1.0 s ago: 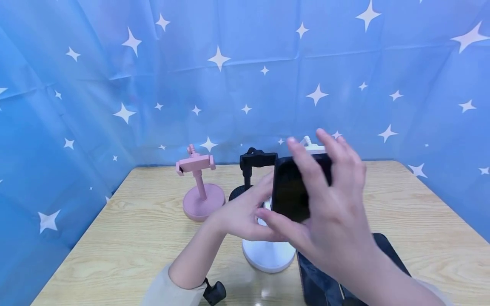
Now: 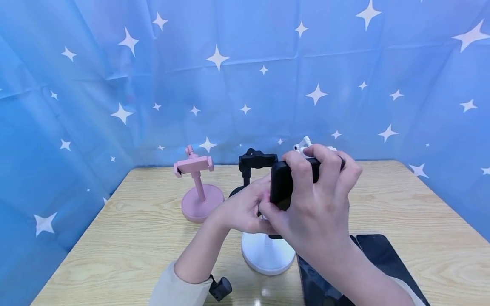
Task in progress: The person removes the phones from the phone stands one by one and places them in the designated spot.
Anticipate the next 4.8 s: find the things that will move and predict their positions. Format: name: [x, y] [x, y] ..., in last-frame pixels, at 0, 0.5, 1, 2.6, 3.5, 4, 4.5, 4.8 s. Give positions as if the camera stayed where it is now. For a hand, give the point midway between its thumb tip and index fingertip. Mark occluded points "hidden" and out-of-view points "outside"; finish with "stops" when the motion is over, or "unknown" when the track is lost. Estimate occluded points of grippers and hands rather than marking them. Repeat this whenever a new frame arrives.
black smartphone: [299, 194] [299, 193] [296, 197] hidden hidden hidden [366, 244] [385, 251]
white phone stand with round base: [269, 233] [270, 234] [269, 234] [270, 230] [273, 229] [274, 227] [278, 222] [290, 218]
left hand: [295, 208] [297, 218] [299, 220] [299, 210] [305, 211] [305, 205] [307, 196] [323, 189]

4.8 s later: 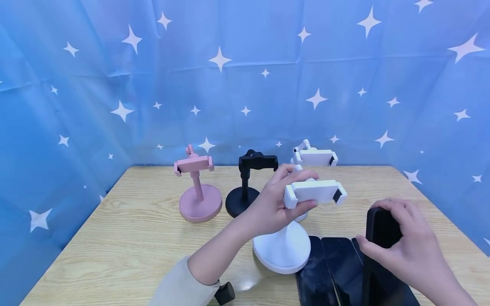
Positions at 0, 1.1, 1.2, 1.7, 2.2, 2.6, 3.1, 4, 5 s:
black smartphone: [382, 253] [421, 283] [423, 284] [425, 284] [425, 282] [425, 278] [420, 274] [420, 271] [417, 271]
white phone stand with round base: [290, 219] [361, 196] [360, 194] [352, 187] [353, 187] stops
left hand: [323, 191] [402, 169] [402, 168] [391, 164] stops
right hand: [372, 226] [392, 252] [393, 254] [397, 254] [398, 251] [398, 249] [395, 245] [392, 239] [394, 236]

